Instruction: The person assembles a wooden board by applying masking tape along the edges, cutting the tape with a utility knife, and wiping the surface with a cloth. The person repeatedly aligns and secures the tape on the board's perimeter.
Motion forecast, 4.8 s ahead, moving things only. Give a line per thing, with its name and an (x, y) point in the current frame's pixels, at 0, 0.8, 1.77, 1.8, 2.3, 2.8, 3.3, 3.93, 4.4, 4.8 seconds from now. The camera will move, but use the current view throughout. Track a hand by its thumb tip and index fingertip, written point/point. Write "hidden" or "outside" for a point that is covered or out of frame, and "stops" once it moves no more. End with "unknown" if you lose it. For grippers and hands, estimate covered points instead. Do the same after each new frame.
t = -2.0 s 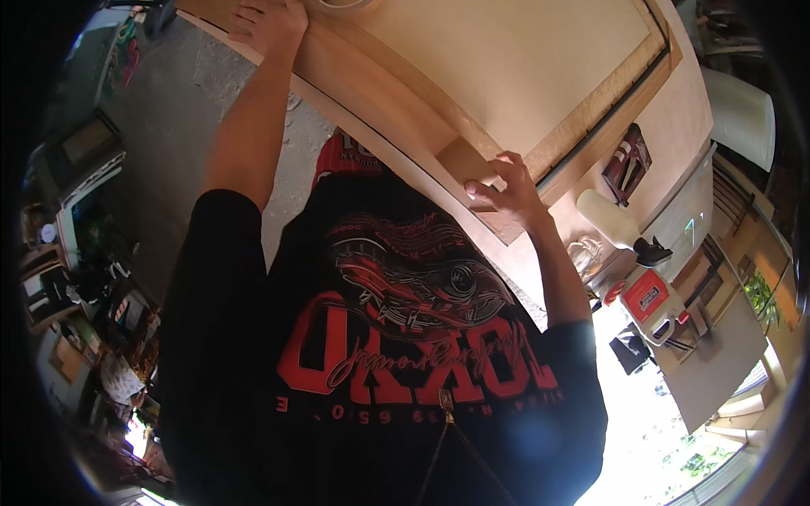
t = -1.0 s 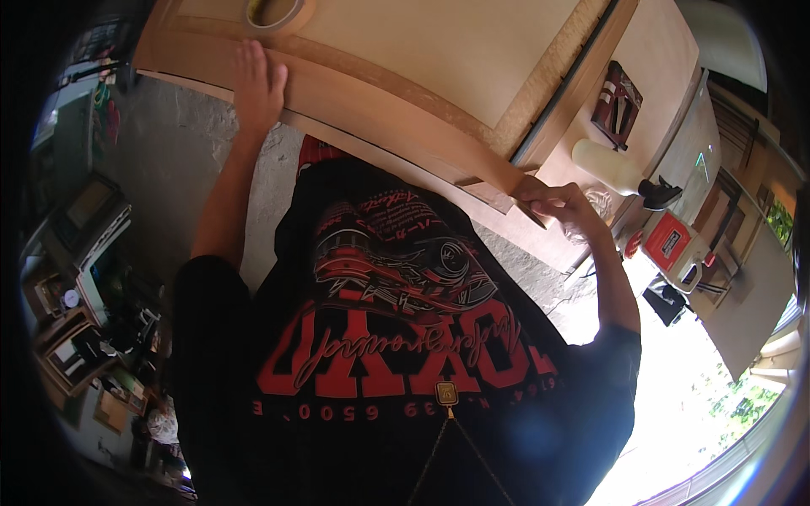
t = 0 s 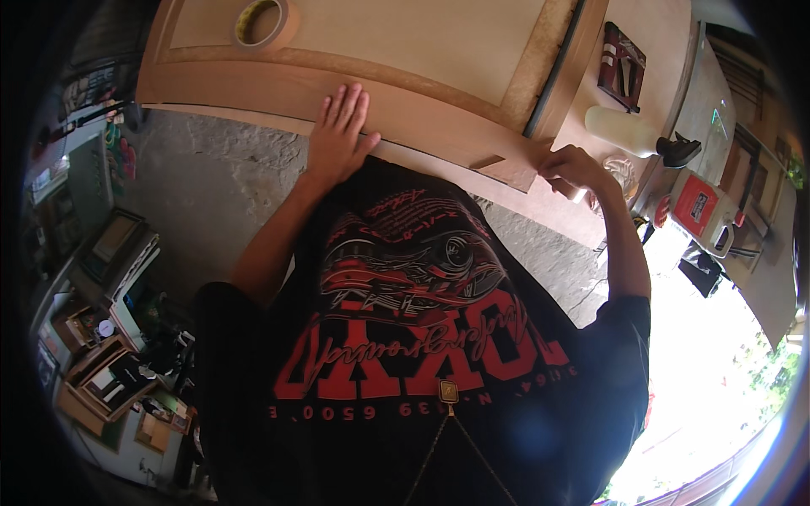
left hand: (376, 133)/(363, 92) (399, 137)/(382, 95) (490, 151)/(498, 142) (493, 151)/(501, 140) (513, 141)/(533, 118) (502, 148)/(521, 130) (513, 147)/(521, 145) (509, 155)/(513, 148) stops

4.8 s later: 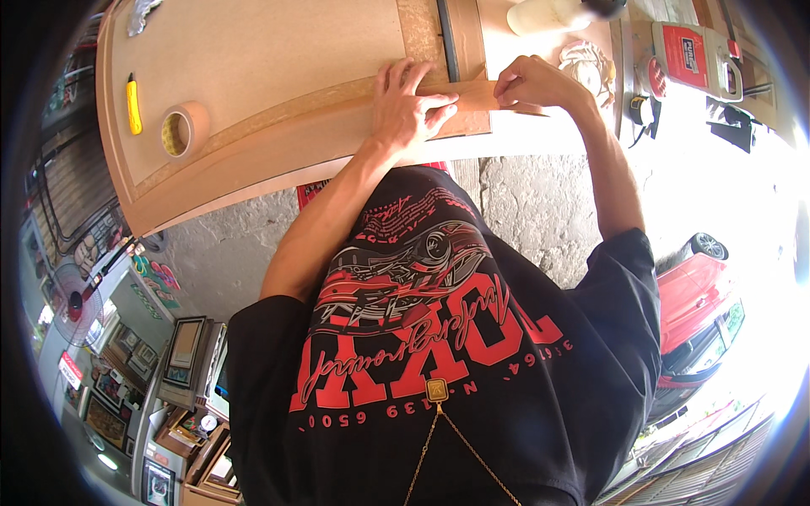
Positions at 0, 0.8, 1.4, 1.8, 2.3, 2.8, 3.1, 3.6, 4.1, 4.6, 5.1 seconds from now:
left hand: (451, 109)/(449, 99) (462, 104)/(448, 101) (419, 158)/(429, 123) (329, 183)/(318, 143) (202, 208)/(178, 191) (147, 203)/(144, 202) (142, 203)/(138, 199) (141, 205)/(138, 201) (148, 215)/(145, 209) (179, 198)/(174, 191) (233, 167)/(230, 161)
right hand: (506, 99)/(501, 94) (502, 103)/(498, 100) (440, 148)/(462, 105) (397, 168)/(414, 125) (318, 185)/(319, 141) (395, 134)/(395, 122) (491, 106)/(496, 93) (490, 91)/(492, 80) (487, 91)/(490, 79) (478, 89)/(480, 88) (460, 109)/(461, 106)

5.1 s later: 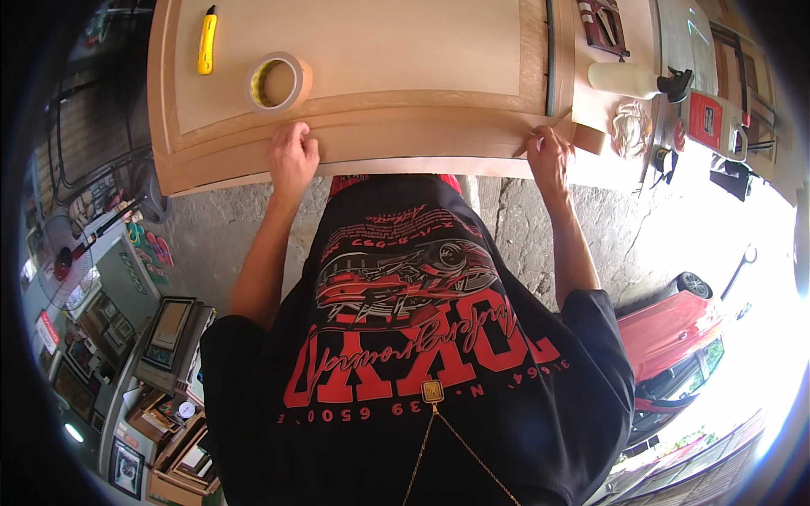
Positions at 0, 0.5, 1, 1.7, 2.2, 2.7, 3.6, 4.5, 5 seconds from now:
yellow utility knife: (206, 42) (206, 42) (206, 42) (206, 42) (261, 8) (563, 156) (558, 147) (587, 151) (599, 128)
left hand: (306, 140)/(306, 133) (412, 132)/(412, 120) (378, 137)/(379, 125) (200, 161)/(198, 160) (191, 163)/(181, 159) (440, 127)/(439, 107) (544, 120)/(547, 116) (552, 132)/(549, 120) (551, 132)/(550, 114)
right hand: (536, 137)/(535, 134) (481, 137)/(489, 124) (397, 144)/(400, 128) (210, 66)/(217, 42) (269, 9)/outside (568, 145)/(559, 151) (550, 146)/(561, 145) (599, 139)/(600, 144) (595, 122)/(600, 114)

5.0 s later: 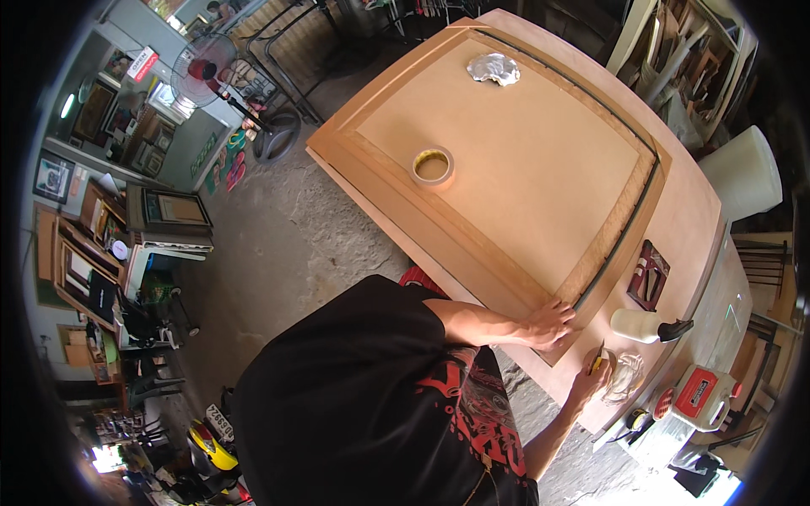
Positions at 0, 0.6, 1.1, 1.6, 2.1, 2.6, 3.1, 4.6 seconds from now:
yellow utility knife: (597, 362) (551, 356) (541, 358) (542, 362) (550, 370) (421, 214) (323, 160) (447, 100)
left hand: (559, 345)/(566, 332) (521, 334)/(536, 319) (546, 316)/(547, 312) (547, 315)/(546, 313) (557, 321)/(565, 309) (365, 151)/(364, 148) (347, 139)/(346, 130) (343, 161)/(343, 157)
right hand: (597, 356)/(605, 352) (556, 341)/(562, 339) (547, 337)/(558, 335) (546, 344)/(553, 345) (554, 350)/(559, 354) (425, 212)/(440, 210) (329, 159)/(343, 155) (466, 109)/(478, 95)

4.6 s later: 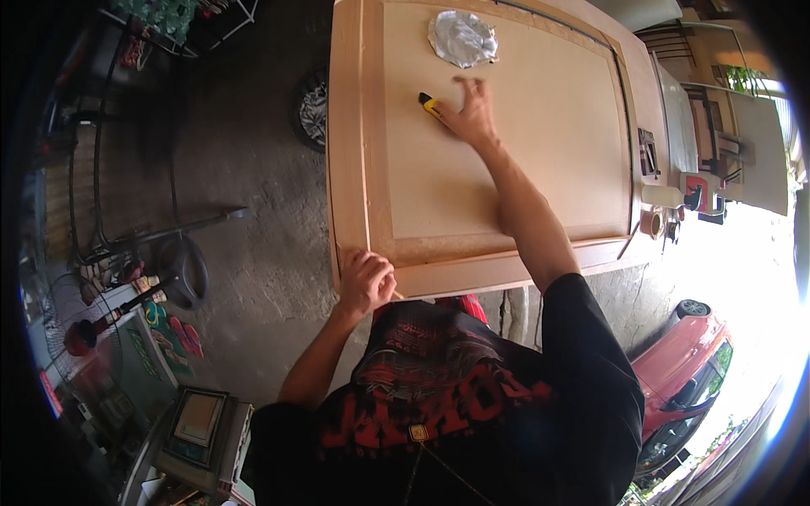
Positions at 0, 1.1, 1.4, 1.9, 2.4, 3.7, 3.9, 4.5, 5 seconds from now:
crumpled white cloth: (463, 38) (475, 305) (471, 306) (439, 295) (522, 277) (599, 263) (580, 268) (475, 294) (402, 306)
left hand: (388, 274)/(388, 272) (390, 260)/(384, 255) (407, 243)/(405, 230) (407, 208)/(404, 197) (397, 206)/(395, 197) (392, 214)/(383, 198) (398, 213)/(389, 197) (416, 208)/(406, 192) (419, 210)/(408, 190)
right hand: (451, 103)/(453, 78) (446, 271)/(451, 266) (445, 271)/(450, 262) (444, 261)/(448, 258) (535, 243)/(536, 245) (612, 239)/(614, 239) (590, 241)/(592, 242) (486, 253)/(486, 253) (406, 264)/(408, 264)

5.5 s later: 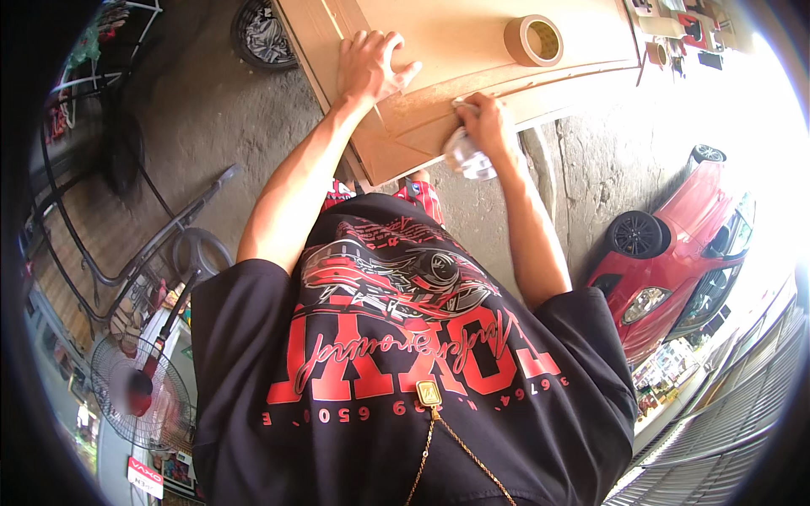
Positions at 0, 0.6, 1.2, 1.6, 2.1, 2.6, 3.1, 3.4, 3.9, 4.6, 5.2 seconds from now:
crumpled white cloth: (468, 154) (409, 181) (436, 163) (507, 123) (597, 93) (619, 86) (573, 96) (495, 121) (426, 202) (474, 240) (490, 222)
left hand: (415, 63)/(397, 47) (414, 63)/(397, 48) (410, 63)/(395, 48) (404, 66)/(392, 52) (387, 71)/(373, 59) (382, 72)/(364, 60) (386, 68)/(370, 55) (393, 66)/(381, 52) (421, 108)/(420, 89) (420, 103)/(418, 97) (414, 104)/(408, 101)
right hand: (450, 108)/(457, 102) (395, 138)/(395, 135) (421, 124)/(422, 119) (510, 83)/(514, 86) (603, 63)/(608, 68) (625, 60)/(627, 65) (581, 62)/(582, 69) (503, 82)/(502, 88) (426, 160)/(429, 160) (483, 205)/(483, 207) (500, 186)/(499, 188)

